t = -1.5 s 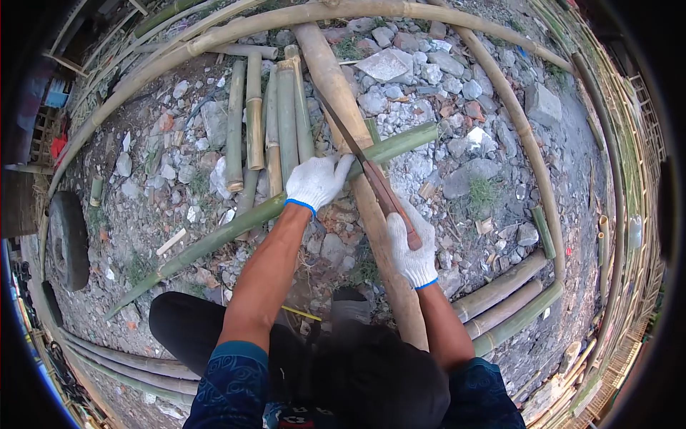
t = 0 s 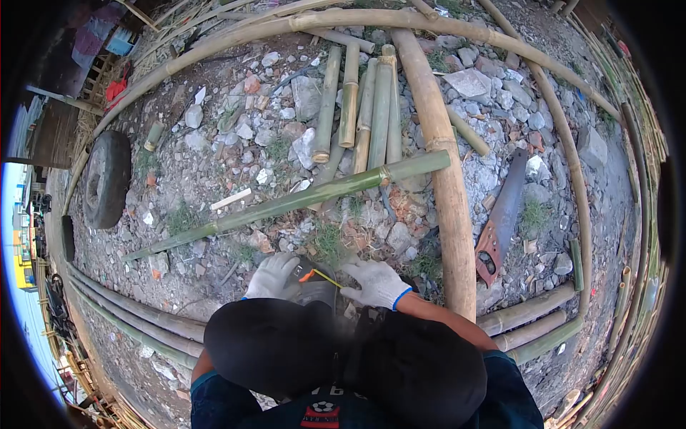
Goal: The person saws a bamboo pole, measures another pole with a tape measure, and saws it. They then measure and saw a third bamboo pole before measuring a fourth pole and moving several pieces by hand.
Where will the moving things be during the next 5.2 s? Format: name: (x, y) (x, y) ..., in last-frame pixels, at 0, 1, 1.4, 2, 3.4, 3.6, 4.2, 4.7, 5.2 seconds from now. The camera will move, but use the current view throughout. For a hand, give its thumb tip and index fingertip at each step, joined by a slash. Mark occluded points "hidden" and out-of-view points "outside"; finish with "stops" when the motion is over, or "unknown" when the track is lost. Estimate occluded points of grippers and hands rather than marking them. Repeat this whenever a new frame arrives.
hand saw with wooden handle: (502, 218) (502, 218) (502, 218) (502, 218) (502, 218) (502, 218) (502, 218) (506, 204) (506, 210)
long green bamboo pole: (287, 203) (287, 203) (280, 202) (277, 203) (269, 209) (269, 208) (276, 206) (294, 204) (330, 189)
orange and black tape measure: (303, 273) (284, 211) (281, 215) (276, 214) (277, 215) (279, 225) (298, 234) stops
left hand: (296, 288)/(296, 257) (283, 229)/(288, 193) (279, 230)/(282, 204) (273, 228)/(278, 204) (264, 228)/(270, 207) (269, 237)/(271, 212) (275, 220)/(287, 200) (294, 214)/(309, 194) (356, 198)/(373, 175)
right hand: (345, 290)/(346, 270) (457, 151)/(457, 148) (438, 164)/(445, 150) (351, 189)/(351, 173) (294, 198)/(305, 189) (296, 197)/(305, 188) (294, 198)/(304, 188) (490, 248)/(499, 243) (482, 270)/(486, 258)

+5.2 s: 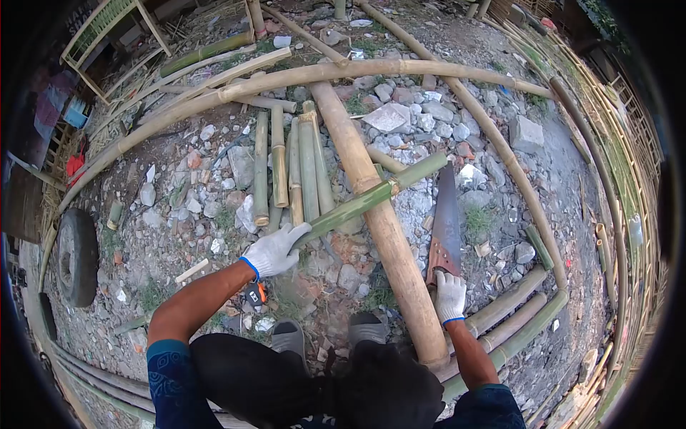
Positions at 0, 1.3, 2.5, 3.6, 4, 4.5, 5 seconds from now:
hand saw with wooden handle: (446, 225) (359, 251) (370, 270) (330, 206) (335, 212) (334, 206) (368, 267)
long green bamboo pole: (281, 247) (296, 238) (300, 234) (294, 231) stops
left hand: (294, 252)/(305, 228) (321, 237)/(331, 213) (332, 216)/(319, 219) (328, 215)/(314, 217) (332, 215)/(317, 219) (327, 205)/(314, 220) (329, 213)/(316, 220)
right hand: (437, 286)/(438, 274) (377, 308)/(391, 313) (391, 318)/(398, 294) (353, 255)/(361, 234) (357, 258)/(364, 237) (355, 250)/(360, 232) (391, 321)/(397, 299)

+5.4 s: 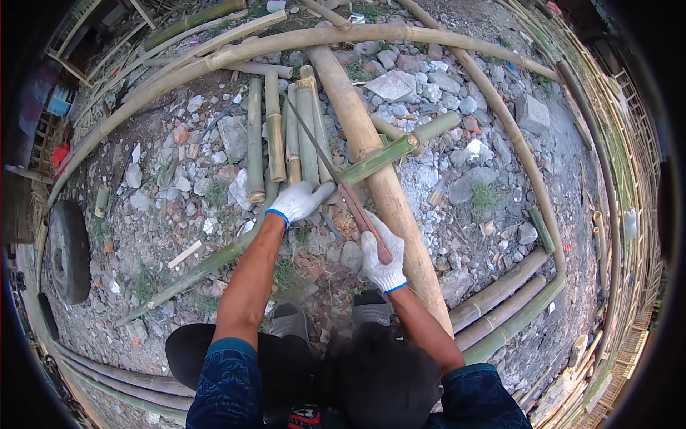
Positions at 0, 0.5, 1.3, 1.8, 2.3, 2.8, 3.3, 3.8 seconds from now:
hand saw with wooden handle: (337, 180) (334, 178) (328, 168) (364, 226) (323, 170) (377, 244) (312, 157) (338, 159)
long green bamboo pole: (285, 212) (284, 210) (279, 206) (283, 208) (277, 207) (265, 216) (258, 210) (286, 213)
left hand: (331, 186)/(315, 197) (330, 186)/(311, 190) (321, 171)/(306, 187) (327, 180)/(307, 185) (322, 178)/(304, 186) (324, 174)/(304, 192) (318, 178)/(296, 178) (341, 183)/(320, 188)
right hand: (363, 231)/(368, 211) (357, 233)/(364, 211) (356, 222)/(362, 201) (393, 283)/(398, 262) (352, 221)/(357, 200) (409, 298)/(410, 281) (338, 196)/(342, 181) (367, 211)/(371, 193)

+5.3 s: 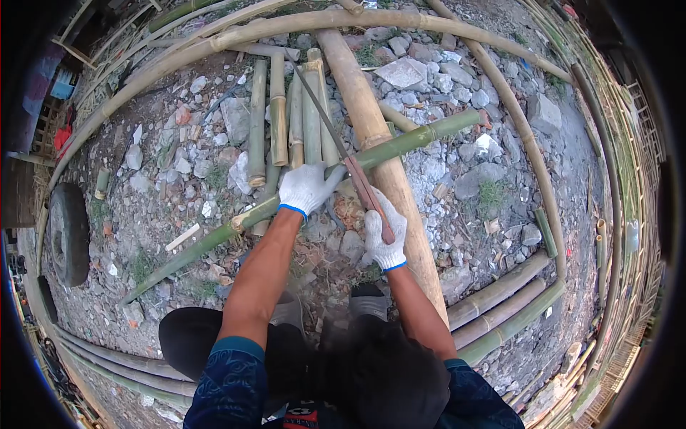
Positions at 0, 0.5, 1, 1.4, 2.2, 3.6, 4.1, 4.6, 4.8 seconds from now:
hand saw with wooden handle: (343, 153) (370, 210) (347, 147) (390, 250) (354, 194) (359, 184) (499, 204) (502, 194) (502, 194)
long green bamboo pole: (289, 197) (295, 199) (287, 202) (288, 198) (272, 202) (204, 226) (217, 271) (216, 281) (216, 281)
short green bamboo section: hidden hidden hidden hidden hidden (438, 136) (438, 136) (423, 124) (425, 129)
left hand: (342, 170)/(325, 174) (348, 178)/(326, 184) (345, 175)/(322, 181) (345, 174)/(323, 181) (326, 191)/(320, 181) (304, 185)/(291, 169) (320, 254)/(317, 225) (194, 255)/(184, 241) (212, 301)/(204, 293)
right hand: (368, 209)/(373, 189) (389, 273)/(398, 251) (367, 208)/(372, 188) (410, 304)/(414, 283) (376, 253)/(383, 232) (395, 251)/(396, 230) (466, 249)/(483, 234) (455, 165)/(466, 152) (446, 171)/(457, 167)

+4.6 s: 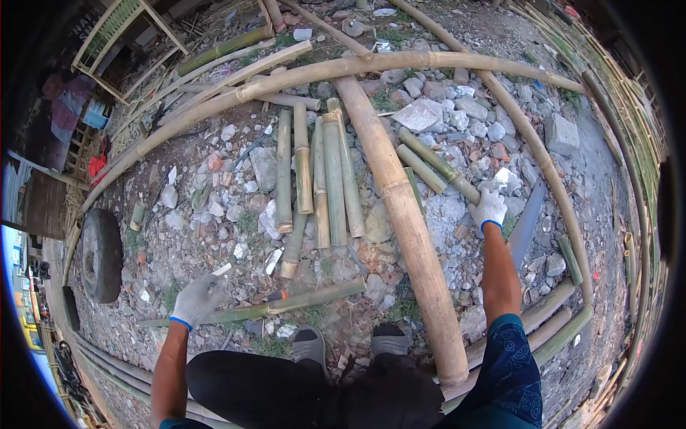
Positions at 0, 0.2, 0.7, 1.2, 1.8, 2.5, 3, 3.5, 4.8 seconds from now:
short green bamboo section: (439, 166) (441, 172) (311, 195) stops
pale dry bamboo pole: (255, 94) (255, 94) (255, 94) (255, 94) (248, 92) (246, 106) (256, 130) (290, 178) (363, 212)
left hand: (224, 292)/(216, 279) (238, 334)/(232, 326) (277, 248)/(267, 231) (305, 178)/(277, 166) (300, 175)/(276, 164) (302, 176)/(276, 165) (296, 178)/(275, 166) (291, 182)/(278, 171) (352, 215)/(366, 219)
right hand: (473, 204)/(483, 190) (463, 212)/(474, 206) (335, 243)/(349, 213) (320, 145)/(326, 128) (308, 105)/(313, 95) (287, 125)/(303, 117) (313, 173)/(321, 157) (394, 302)/(410, 279) (462, 329)/(449, 327)

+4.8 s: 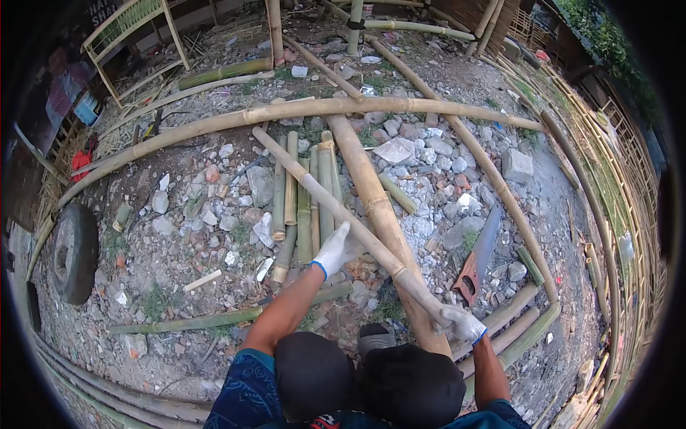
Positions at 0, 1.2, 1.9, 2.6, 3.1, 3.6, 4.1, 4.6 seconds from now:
orange and black tape measure: hidden hidden (272, 299) (268, 303) (266, 305) (320, 290) (332, 306) (287, 265)
pale dry bamboo pole: (352, 223) (297, 160) (321, 243) stops
left hand: (347, 221)/(355, 228) (247, 233)/(236, 218) (262, 273)/(252, 255) (276, 299)/(263, 288) (278, 312)/(261, 292) (314, 299)/(323, 268) (342, 318)/(341, 298) (297, 269)/(295, 255)
right hand: (444, 312)/(431, 315) (378, 325)/(379, 312) (358, 327)/(359, 316) (348, 339)/(348, 328) (355, 334)/(354, 324) (336, 293)/(336, 270) (341, 305)/(343, 302) (464, 202)/(463, 202)

